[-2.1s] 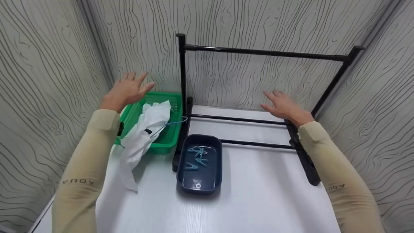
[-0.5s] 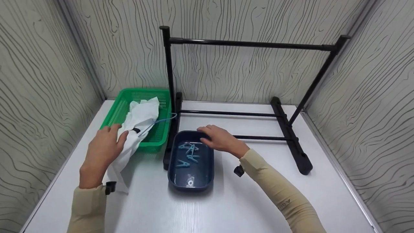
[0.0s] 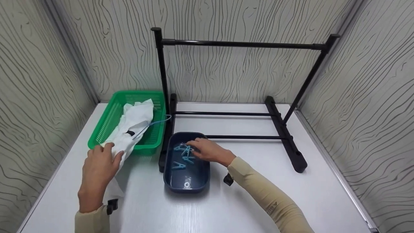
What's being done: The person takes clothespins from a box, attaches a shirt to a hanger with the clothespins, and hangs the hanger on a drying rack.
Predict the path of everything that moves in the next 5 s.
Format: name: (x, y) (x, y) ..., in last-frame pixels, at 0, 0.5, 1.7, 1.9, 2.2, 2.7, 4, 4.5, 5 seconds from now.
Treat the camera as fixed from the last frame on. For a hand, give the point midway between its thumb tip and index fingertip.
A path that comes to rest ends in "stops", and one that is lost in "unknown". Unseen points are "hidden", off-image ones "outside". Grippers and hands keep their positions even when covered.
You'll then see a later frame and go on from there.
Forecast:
white T-shirt: (127, 133) (126, 134) (128, 132) (128, 132) (125, 133) (117, 132) (121, 127) (140, 125) (157, 122)
blue wire hanger: (149, 124) (148, 125) (138, 115) (133, 109) (131, 105) (126, 97) (142, 88) (160, 89) (176, 87)
blue clothespin: (186, 151) hidden hidden hidden (190, 141) (192, 136) (209, 111) (218, 100) (225, 98)
left hand: (123, 154) (124, 161) (118, 153) (114, 150) (104, 144) (85, 140) (81, 127) (100, 124) (115, 120)
right hand: (195, 154) (191, 158) (192, 159) (192, 156) (195, 152) (196, 144) (212, 118) (221, 107) (230, 103)

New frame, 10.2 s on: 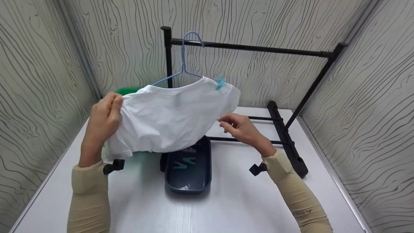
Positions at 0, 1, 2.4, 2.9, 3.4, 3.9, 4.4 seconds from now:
blue wire hanger: (184, 71) (173, 63) (173, 67) (172, 68) (175, 69) (183, 73) (197, 80)
blue clothespin: (221, 83) (206, 71) (204, 75) (204, 75) (206, 78) (212, 82) (224, 91)
blue clothespin: (190, 161) (190, 161) (190, 161) (191, 159) (193, 153) (196, 145) (198, 129)
left hand: (128, 106) (125, 101) (129, 105) (129, 105) (131, 105) (137, 107) (148, 112)
right hand: (225, 129) (202, 157) (195, 165) (198, 163) (199, 155) (203, 147) (207, 133)

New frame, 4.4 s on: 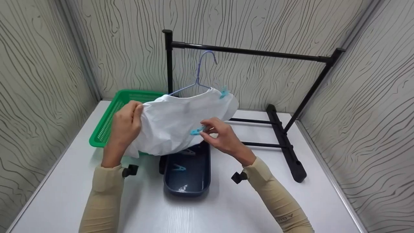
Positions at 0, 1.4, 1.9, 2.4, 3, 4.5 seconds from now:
white T-shirt: (178, 123) (185, 136) stops
blue wire hanger: (197, 83) (225, 97) (226, 101) (228, 105) (234, 106) (227, 102)
blue clothespin: (224, 94) (244, 119) (244, 122) (247, 122) hidden (246, 120)
blue clothespin: (197, 131) (190, 112) (184, 114) (184, 118) (184, 118) (175, 116)
left hand: (148, 113) (168, 124) (171, 125) (173, 127) (178, 127) (173, 127)
right hand: (206, 135) (203, 118) (197, 119) (195, 119) (193, 119) (199, 120)

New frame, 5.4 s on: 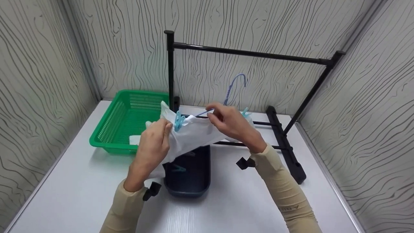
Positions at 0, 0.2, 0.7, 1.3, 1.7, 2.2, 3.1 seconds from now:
white T-shirt: (190, 137) (188, 138) (175, 128) (187, 136) (199, 135) (206, 130) (219, 131)
blue wire hanger: (226, 102) (228, 101) (234, 96) (236, 88) (239, 84) (250, 79) (266, 73)
blue clothespin: (246, 113) (246, 109) (243, 101) (236, 85) (234, 78) (238, 69) (253, 62)
blue clothespin: (179, 121) (183, 123) (198, 125) (218, 132) (230, 135) (246, 129) (265, 126)
left hand: (177, 133) (181, 135) (200, 141) (222, 152) (237, 156) stops
right hand: (212, 119) (215, 118) (224, 113) (232, 110) (235, 109) (248, 101) (265, 95)

